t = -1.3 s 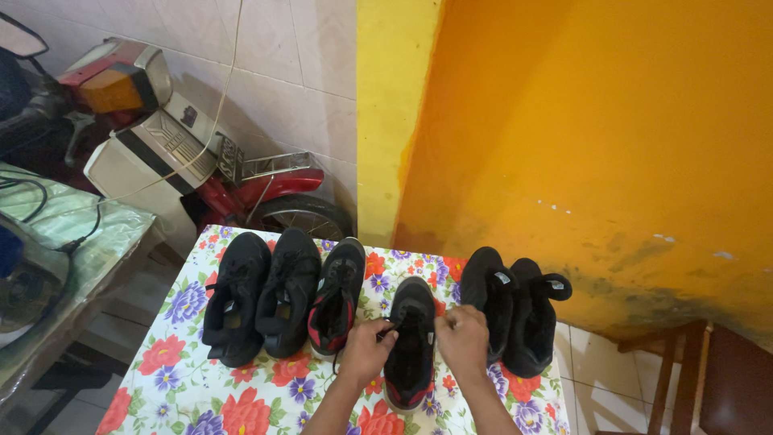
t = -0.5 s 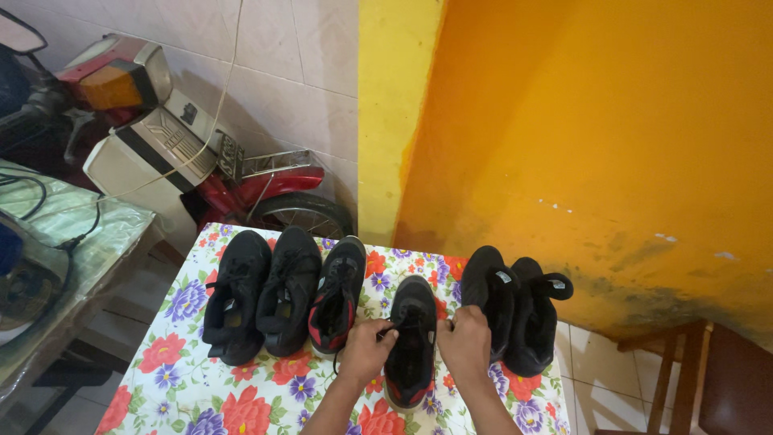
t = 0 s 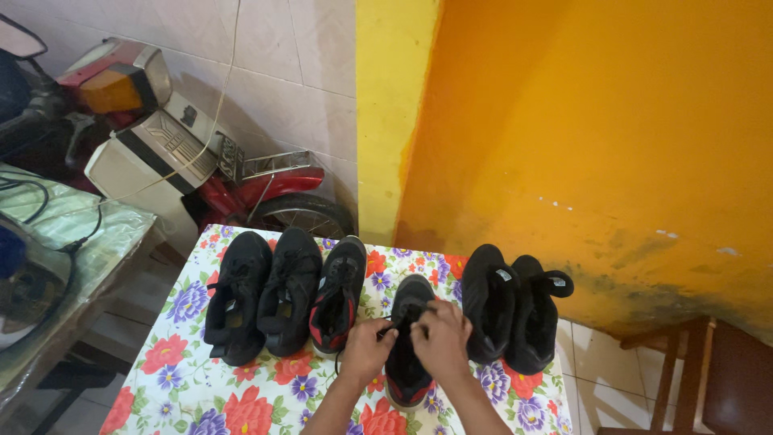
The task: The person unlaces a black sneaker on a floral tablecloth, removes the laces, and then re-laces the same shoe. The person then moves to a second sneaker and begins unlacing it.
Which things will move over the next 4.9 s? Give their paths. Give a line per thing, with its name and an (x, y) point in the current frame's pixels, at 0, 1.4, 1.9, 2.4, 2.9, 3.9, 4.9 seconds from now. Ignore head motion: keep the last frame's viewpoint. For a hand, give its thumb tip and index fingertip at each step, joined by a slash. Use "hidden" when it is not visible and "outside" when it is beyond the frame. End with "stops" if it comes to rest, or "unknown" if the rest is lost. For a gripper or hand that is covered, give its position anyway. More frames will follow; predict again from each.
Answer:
black shoelace: (412, 318) (419, 319) (399, 320) (391, 319) (397, 310) (381, 304) (402, 317)
left hand: (396, 330)/(391, 322) (413, 332)/(409, 329) (398, 312)/(397, 321) (381, 318)/(386, 318) (398, 305)/(406, 312) (395, 336)/(400, 327) (408, 337)/(395, 320)
right hand: (415, 326)/(420, 323) (433, 332)/(439, 336) (427, 334)/(436, 332) (421, 296)/(422, 309) (417, 323)/(414, 311) (384, 322)/(393, 326) (414, 324)/(416, 321)

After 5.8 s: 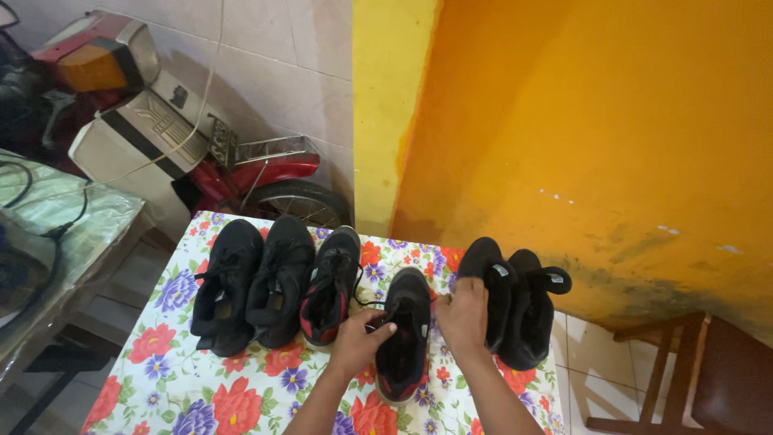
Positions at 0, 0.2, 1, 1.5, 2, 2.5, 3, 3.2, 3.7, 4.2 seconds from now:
black shoelace: (417, 303) (400, 306) (407, 299) (411, 301) (415, 296) (421, 293) (421, 293) (411, 306) (396, 311) (392, 304)
left hand: (393, 326)/(385, 316) (389, 323)/(385, 316) (382, 327)/(382, 316) (382, 326)/(378, 311) (385, 325)/(379, 312) (398, 315)/(399, 303) (400, 324)/(395, 315) (403, 325)/(396, 319) (383, 319)/(376, 321) (369, 296)/(370, 285)
right hand: (448, 296)/(453, 291) (404, 322)/(406, 302) (393, 319)/(397, 307) (429, 303)/(442, 309) (399, 328)/(415, 316) (412, 318)/(417, 316) (413, 319)/(416, 318) (412, 325)/(418, 325) (417, 326)/(424, 325) (409, 313)/(406, 307)

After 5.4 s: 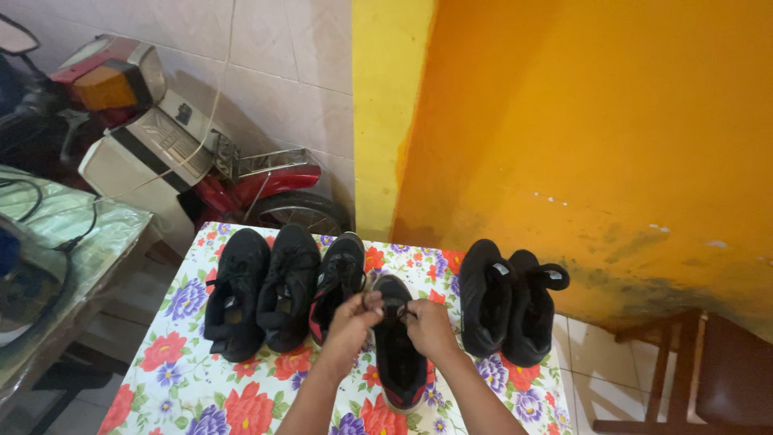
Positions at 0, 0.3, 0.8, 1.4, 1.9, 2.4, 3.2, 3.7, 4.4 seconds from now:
black shoelace: (385, 306) (379, 309) (390, 307) (368, 310) (396, 316) (411, 313) (394, 313) (409, 310) (404, 310)
left hand: (379, 309)/(382, 293) (377, 329)/(380, 310) (388, 336)/(396, 313) (326, 276)/(326, 271) (394, 321)/(386, 314) (393, 332)/(385, 320) stops
right hand: (407, 317)/(406, 314) (403, 321)/(397, 320) (400, 315)/(396, 315) (407, 315)/(406, 309) (402, 327)/(406, 320) (425, 310)/(428, 292) (401, 326)/(402, 307) (435, 306)/(443, 291) (421, 310)/(428, 293)

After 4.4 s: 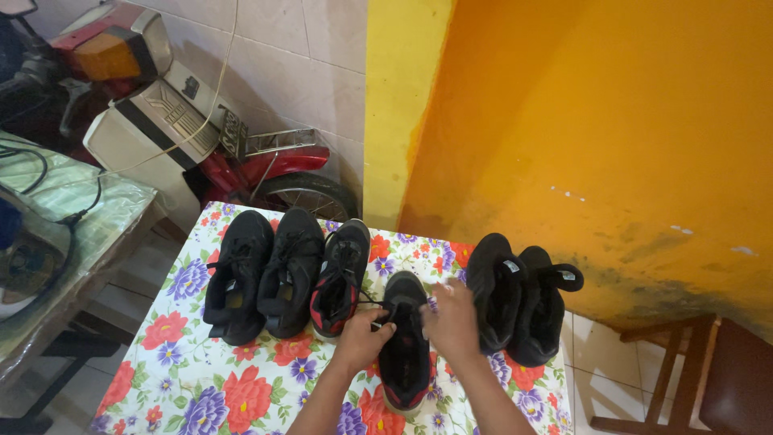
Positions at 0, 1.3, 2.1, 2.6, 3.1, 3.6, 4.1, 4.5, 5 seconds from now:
black shoelace: (407, 307) (421, 301) (417, 302) (428, 306) (432, 308) (438, 309) (438, 308) (427, 303) (426, 303)
right hand: (425, 309)/(433, 291) (433, 312)/(433, 299) (424, 314)/(427, 298) (431, 309)/(438, 295) (440, 306)/(444, 301) (447, 305)/(450, 305) (452, 304)/(453, 303) (426, 312)/(427, 311) (427, 314)/(429, 311)

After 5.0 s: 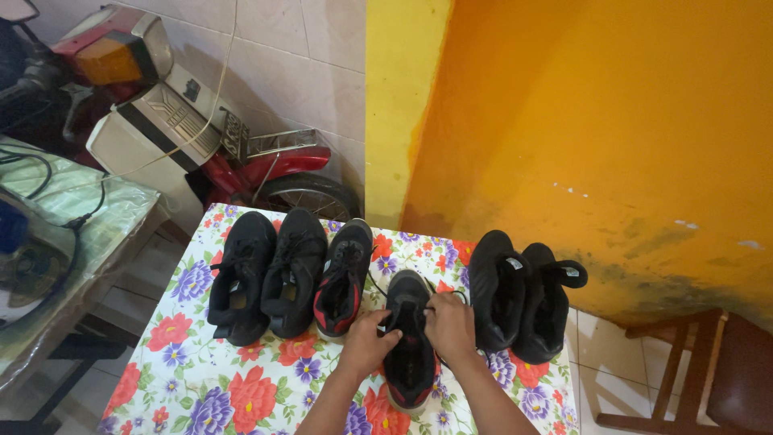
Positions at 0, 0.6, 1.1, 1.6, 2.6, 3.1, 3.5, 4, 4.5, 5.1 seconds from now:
black sneaker with red trim: (408, 342) (408, 342) (407, 343) (407, 342) (411, 344) (410, 346) (423, 356) stops
black shoelace: (428, 301) (427, 301) (425, 299) (422, 301) (442, 325) (448, 334) (462, 323) (463, 287) (433, 249) (418, 269)
left hand: (399, 334)/(387, 313) (397, 334)/(386, 313) (397, 335)/(386, 314) (397, 335)/(387, 315) (399, 336)/(389, 320) (400, 299)/(390, 289) (416, 278)/(417, 290) (324, 216)/(343, 214) (393, 226)/(400, 247) (412, 229)/(427, 242)
right hand: (429, 312)/(430, 309) (425, 309)/(428, 309) (426, 315)/(428, 314) (423, 312)/(426, 311) (448, 298)/(450, 303) (435, 287)/(436, 285) (438, 278)/(441, 276) (475, 264)/(475, 259) (478, 244)/(480, 235) (434, 285)/(429, 276)

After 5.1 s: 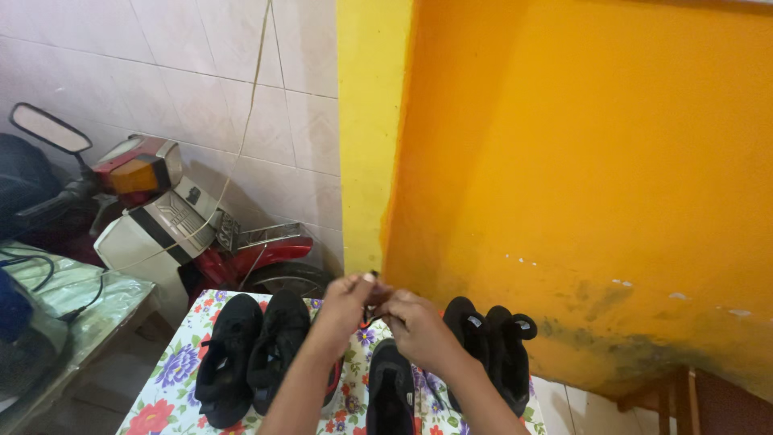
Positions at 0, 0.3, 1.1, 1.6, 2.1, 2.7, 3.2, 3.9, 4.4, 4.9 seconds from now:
black shoelace: (374, 306) (387, 321) (381, 317) (367, 292) (384, 313) (401, 320) (415, 337) (401, 378) (406, 374) (404, 343)
left hand: (370, 275)/(382, 285) (382, 295)/(387, 316) (379, 287)/(390, 306) (328, 277)/(327, 299) (387, 293)/(393, 308) (400, 313)/(403, 327) (387, 340)/(388, 336) (384, 383)/(385, 373) (368, 338)/(369, 345) (369, 343)/(371, 352)
right hand: (386, 316)/(382, 310) (396, 305)/(399, 299) (382, 322)/(385, 312) (452, 295)/(457, 289) (387, 322)/(388, 316) (397, 326)/(391, 294) (419, 327)/(419, 314) (394, 392)/(396, 372) (395, 396)/(401, 373) (401, 357)/(396, 347)

